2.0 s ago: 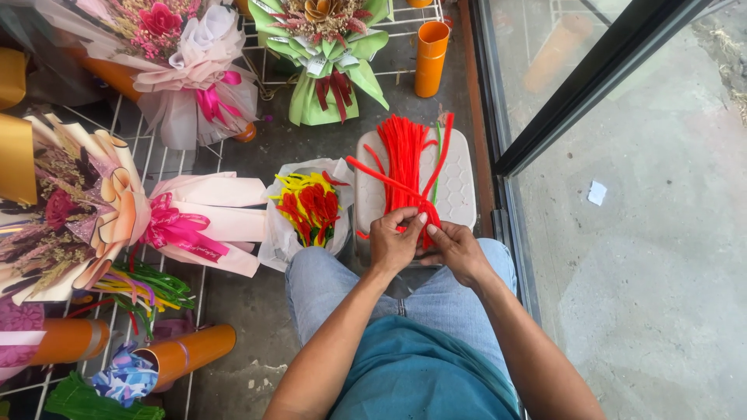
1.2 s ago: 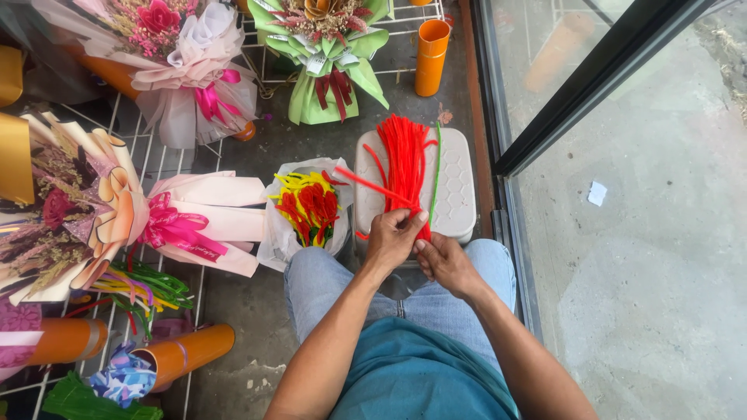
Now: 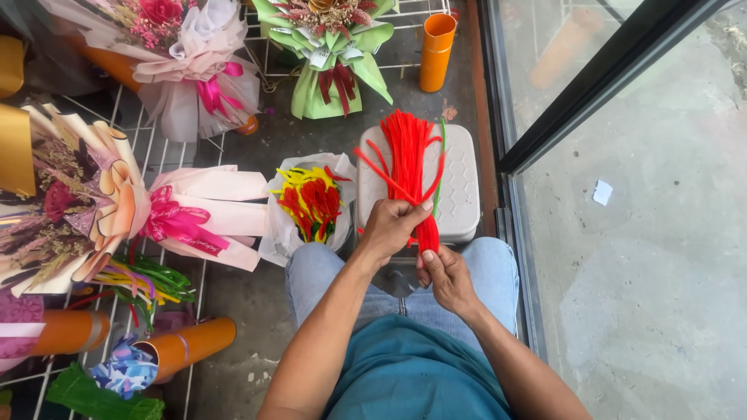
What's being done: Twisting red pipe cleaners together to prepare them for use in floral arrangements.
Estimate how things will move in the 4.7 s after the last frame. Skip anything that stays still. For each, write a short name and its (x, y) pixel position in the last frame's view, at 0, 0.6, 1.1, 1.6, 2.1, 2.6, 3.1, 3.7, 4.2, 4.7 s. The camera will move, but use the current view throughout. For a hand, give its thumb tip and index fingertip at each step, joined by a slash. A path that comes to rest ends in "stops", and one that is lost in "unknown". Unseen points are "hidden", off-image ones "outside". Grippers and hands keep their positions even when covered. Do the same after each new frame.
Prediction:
left hand: (433, 204)/(417, 227) (436, 221)/(442, 224) (430, 240)/(434, 244) (434, 243)/(433, 243) (429, 238)/(432, 243) (432, 238)/(432, 247) (420, 216)/(421, 211) (418, 206)/(419, 206) (422, 202)/(419, 206) (419, 202)/(413, 215)
right hand: (426, 250)/(418, 270) (423, 245)/(415, 267) (432, 227)/(436, 232) (443, 225)/(442, 248) (449, 220)/(433, 228) (437, 241)/(434, 232) (431, 220)/(425, 219) (426, 221)/(420, 225) (423, 229)/(420, 232) (420, 236)/(417, 240)

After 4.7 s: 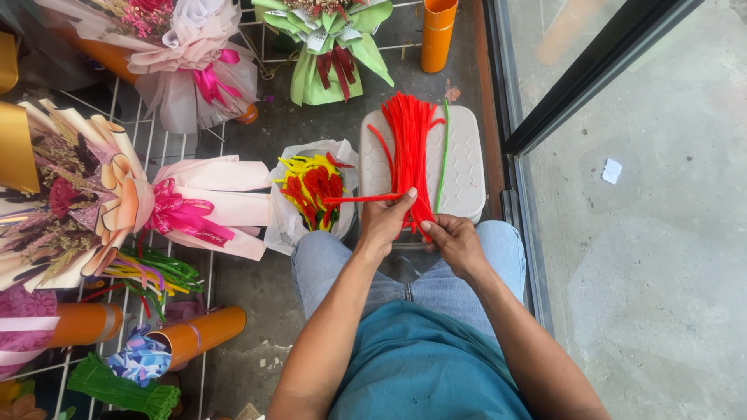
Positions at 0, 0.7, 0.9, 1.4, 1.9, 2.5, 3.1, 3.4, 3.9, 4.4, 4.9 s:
left hand: (421, 187)/(415, 200) (412, 190)/(410, 207) (410, 186)/(412, 204) (426, 204)/(422, 221) (421, 200)/(420, 211) (424, 204)/(428, 213) (433, 205)/(435, 220) (430, 215)/(441, 217) (435, 199)/(436, 216) (434, 199)/(438, 211) (417, 191)/(419, 210)
right hand: (423, 221)/(420, 226) (415, 225)/(414, 247) (418, 218)/(416, 242) (424, 215)/(421, 231) (431, 212)/(421, 223) (421, 212)/(412, 222) (429, 217)/(418, 223) (426, 216)/(413, 225) (420, 225)/(414, 238) (424, 223)/(417, 239) (426, 223)/(418, 242)

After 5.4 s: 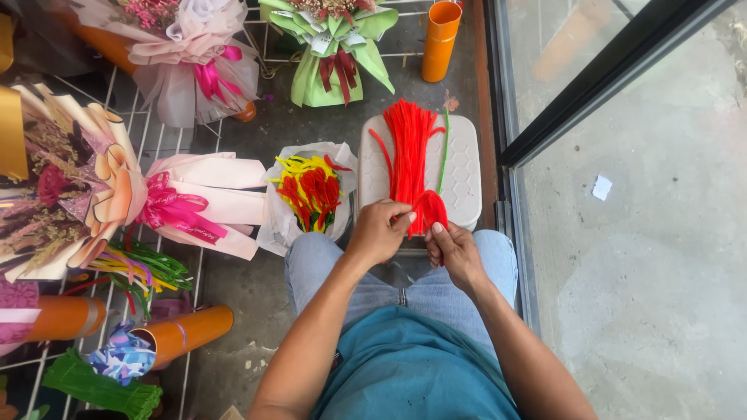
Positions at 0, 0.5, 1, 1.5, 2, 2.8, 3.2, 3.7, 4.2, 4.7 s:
twisted red pipe cleaner petal: (430, 211) (432, 208) (420, 216) (415, 213) (418, 211) (417, 215) (417, 218) (423, 227) stops
left hand: (412, 217)/(415, 210) (425, 224)/(422, 210) (428, 202)/(421, 222) (420, 201)/(415, 213) (431, 217)/(420, 214) (418, 190)/(412, 213) (422, 191)/(417, 208) (431, 199)/(421, 214) (414, 191)/(433, 198) (413, 202)/(427, 207)
right hand: (435, 222)/(425, 239) (431, 219)/(424, 238) (418, 229)/(414, 250) (418, 226)/(412, 247) (422, 228)/(414, 248) (425, 230)/(417, 252) (421, 235)/(414, 255) (423, 242)/(414, 259) stops

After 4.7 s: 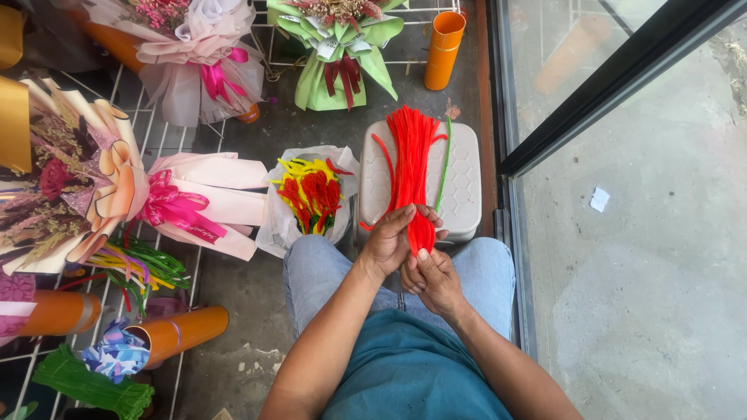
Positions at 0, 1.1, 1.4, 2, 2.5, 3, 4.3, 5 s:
twisted red pipe cleaner petal: (420, 232) (416, 212) (416, 212) (418, 208) (423, 223) (428, 238) (413, 217) (411, 227)
left hand: (414, 208)/(428, 213) (442, 212)/(434, 237) (428, 213)/(435, 224) (440, 205)/(443, 218) (431, 220)/(434, 208) (430, 243)/(434, 239) (411, 212)/(411, 208) (408, 228)/(407, 221)
right hand: (420, 248)/(410, 269) (414, 245)/(410, 256) (425, 230)/(414, 248) (426, 230)/(415, 243) (431, 231)/(426, 248) (432, 242)/(431, 258) (419, 228)/(417, 229) (415, 230)/(417, 230)

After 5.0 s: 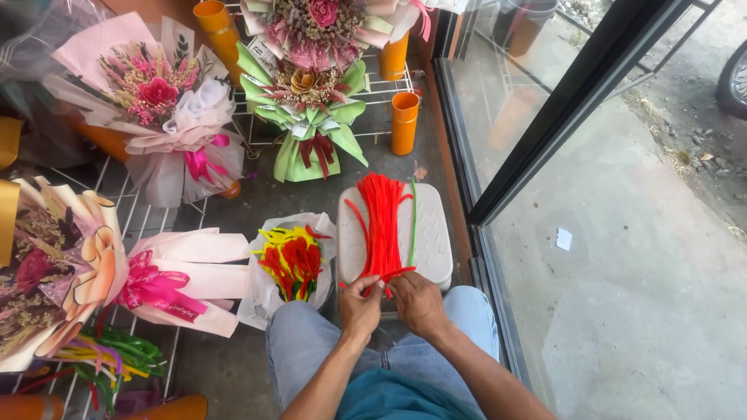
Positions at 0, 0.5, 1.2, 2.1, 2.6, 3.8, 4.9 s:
twisted red pipe cleaner petal: (385, 281) (386, 290) (385, 275) (390, 297) (387, 283) (386, 297) (391, 317)
left hand: (382, 283)/(381, 276) (390, 285)/(389, 279) (385, 270)/(383, 263) (398, 294)/(399, 286) (390, 281)/(386, 276) (395, 303)/(389, 286) (397, 326)/(390, 323)
right hand: (389, 284)/(391, 284) (400, 291)/(398, 286) (395, 282)/(393, 283) (403, 288)/(398, 291) (393, 289)/(391, 285) (396, 287)/(398, 296) (395, 330)/(399, 336)

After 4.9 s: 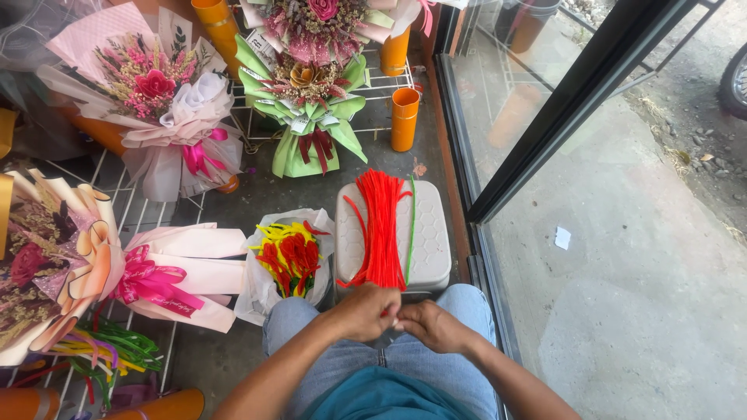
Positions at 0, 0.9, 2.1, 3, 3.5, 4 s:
twisted red pipe cleaner petal: (390, 313) (399, 263) (397, 265) (392, 262) (392, 264) (402, 286)
left hand: (396, 322)/(389, 319) (406, 261)/(406, 280) (403, 272)/(402, 282) (398, 269)/(398, 281) (398, 266)/(399, 273) (406, 289)/(399, 283)
right hand: (393, 326)/(397, 332) (389, 300)/(383, 306) (388, 304)/(391, 302) (386, 300)/(382, 305) (382, 310)/(384, 312) (408, 280)/(407, 278)

